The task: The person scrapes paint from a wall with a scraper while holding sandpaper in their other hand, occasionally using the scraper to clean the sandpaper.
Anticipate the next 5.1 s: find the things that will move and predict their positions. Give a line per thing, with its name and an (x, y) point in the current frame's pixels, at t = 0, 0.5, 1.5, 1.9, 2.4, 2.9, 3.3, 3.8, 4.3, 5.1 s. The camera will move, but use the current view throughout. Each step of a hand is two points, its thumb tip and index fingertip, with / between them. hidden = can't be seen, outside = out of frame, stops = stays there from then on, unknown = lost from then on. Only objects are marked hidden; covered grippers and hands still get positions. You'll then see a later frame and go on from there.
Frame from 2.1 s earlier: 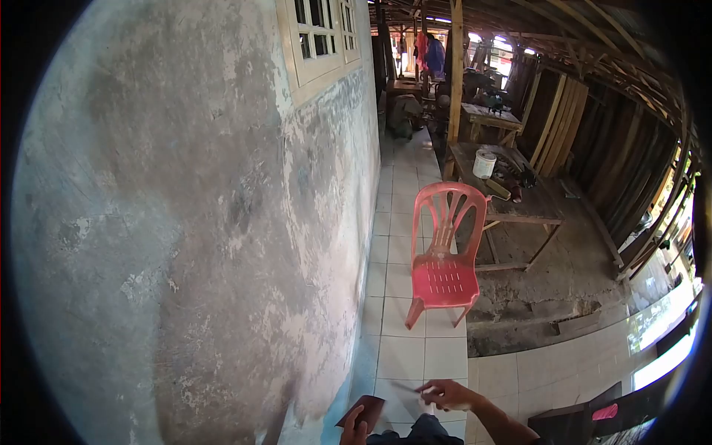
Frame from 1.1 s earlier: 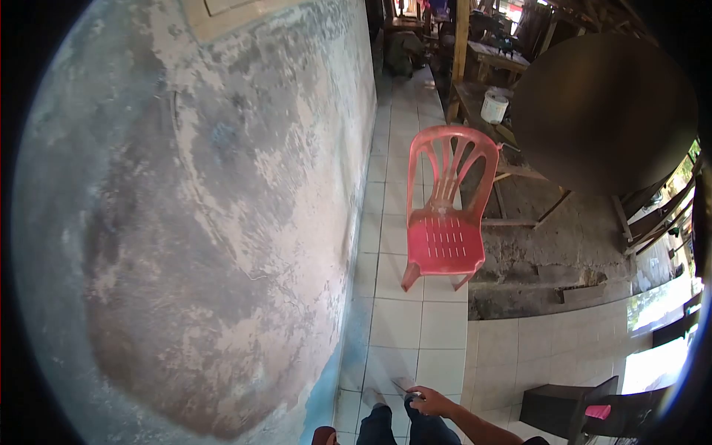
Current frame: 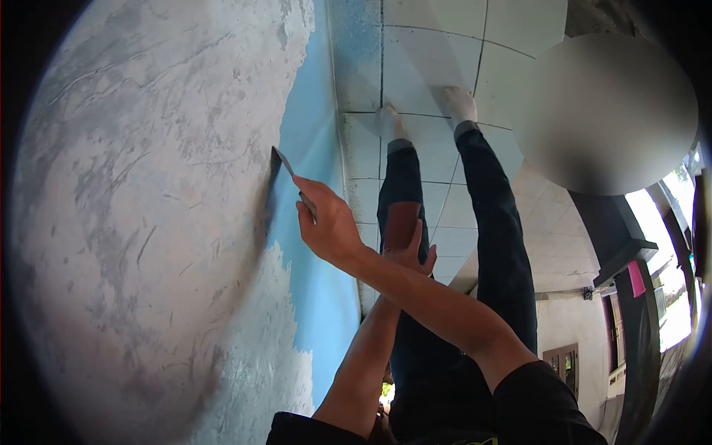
metal paint scraper: (293, 176) (297, 165) (297, 138) (296, 155) (298, 156) (296, 163) (298, 156) (296, 152) (295, 161) (298, 160)
right hand: (302, 198)/(300, 171) (301, 179)/(301, 167) (303, 155)/(300, 146) (303, 166)/(300, 156) (306, 172)/(302, 163) (303, 178)/(298, 170) (304, 171)/(301, 162) (302, 169)/(297, 160) (303, 181)/(298, 170) (306, 172)/(302, 165)

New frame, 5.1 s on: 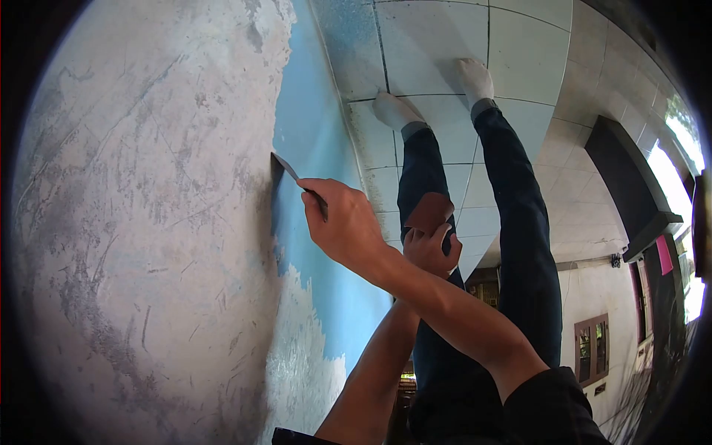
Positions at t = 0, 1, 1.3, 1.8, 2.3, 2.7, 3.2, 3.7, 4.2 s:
metal paint scraper: (297, 179) (291, 173) (290, 170) (292, 170) (290, 181) (289, 165) (290, 170) (294, 151) (291, 179)
right hand: (308, 192)/(303, 183) (299, 193)/(297, 182) (297, 195)/(299, 181) (299, 189)/(300, 178) (300, 198)/(297, 184) (298, 188)/(296, 170) (299, 184)/(298, 170) (301, 172)/(300, 159) (299, 190)/(299, 178)

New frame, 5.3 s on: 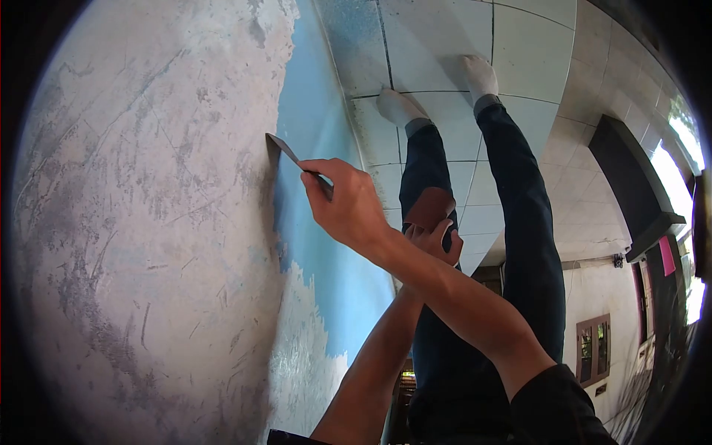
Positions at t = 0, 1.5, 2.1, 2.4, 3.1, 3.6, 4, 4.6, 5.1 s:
metal paint scraper: (298, 162) (298, 133) (296, 142) (298, 148) (300, 118) (299, 136) (299, 136) (298, 137) (303, 107)
right hand: (308, 179)/(303, 170) (305, 153)/(305, 146) (304, 162)/(304, 154) (305, 160)/(306, 153) (306, 136)/(305, 129) (307, 143)/(306, 136) (308, 140)/(307, 134) (309, 143)/(308, 137) (310, 121)/(309, 116)

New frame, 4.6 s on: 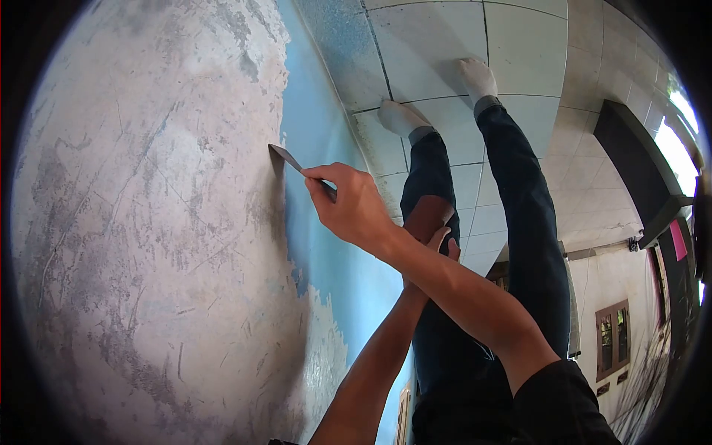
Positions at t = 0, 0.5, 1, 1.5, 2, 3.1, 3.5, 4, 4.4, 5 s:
metal paint scraper: (301, 170) (303, 139) (300, 170) (301, 149) (299, 156) (303, 111) (303, 110) (301, 130) (302, 110) (300, 121)
reddish-brown sandpaper: (428, 216) (435, 212) (431, 218) (435, 215) (433, 217) (437, 207) (405, 232) (429, 215) (426, 212) (426, 209)
left hand: (453, 245)/(446, 227) (451, 247)/(446, 235) (457, 240)/(449, 224) (457, 244)/(450, 229) (457, 250)/(449, 232) (456, 258)/(438, 230) (451, 261)/(442, 236) (442, 263)/(439, 242) (440, 262)/(435, 240) (441, 256)/(436, 234)
right hand: (312, 176)/(311, 169) (311, 152)/(310, 147) (312, 177)/(310, 171) (310, 160)/(307, 154) (309, 156)/(307, 151) (310, 122)/(309, 119) (310, 120)/(310, 115) (308, 137)/(307, 130) (310, 122)/(308, 118) (309, 122)/(307, 118)

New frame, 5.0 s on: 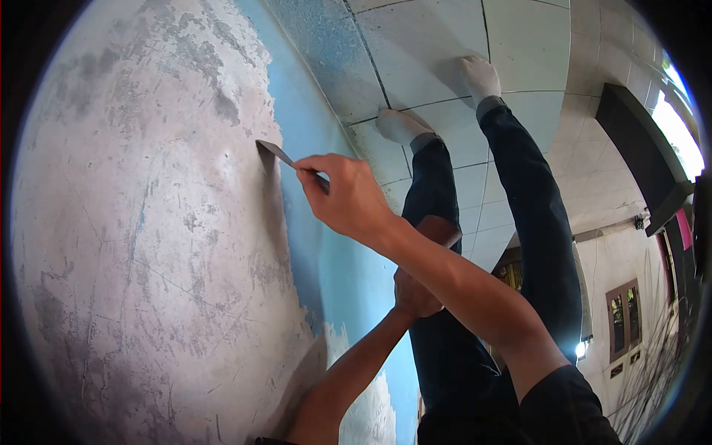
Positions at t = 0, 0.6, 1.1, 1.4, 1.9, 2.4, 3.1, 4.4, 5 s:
metal paint scraper: (293, 165) (291, 160) (286, 195) (284, 161) (290, 137) (292, 104) (290, 93) (289, 105) (293, 116)
reddish-brown sandpaper: (435, 234) (436, 234) (430, 238) (436, 232) (402, 255) stops
right hand: (302, 165)/(300, 159) (303, 172)/(300, 166) (301, 199)/(296, 190) (297, 169)/(291, 162) (297, 145)/(295, 138) (300, 119)/(300, 116) (299, 107)/(297, 104) (297, 110)/(294, 110) (305, 123)/(301, 122)

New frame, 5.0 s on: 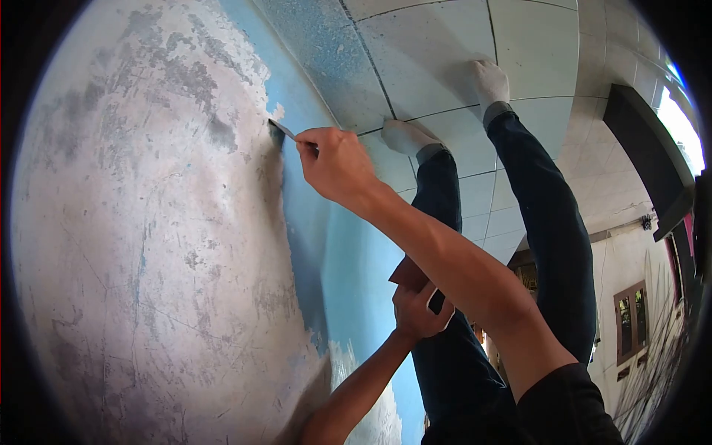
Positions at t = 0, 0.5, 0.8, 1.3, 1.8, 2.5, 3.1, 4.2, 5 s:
metal paint scraper: (294, 137) (292, 124) (287, 122) (287, 123) (285, 122) (288, 121) (292, 122) (294, 112) (291, 109)
right hand: (306, 145)/(302, 142) (304, 136)/(297, 134) (300, 135)/(293, 134) (299, 138)/(290, 133) (300, 132)/(291, 126) (303, 128)/(293, 123) (305, 129)/(297, 124) (306, 124)/(298, 119) (307, 116)/(294, 115)

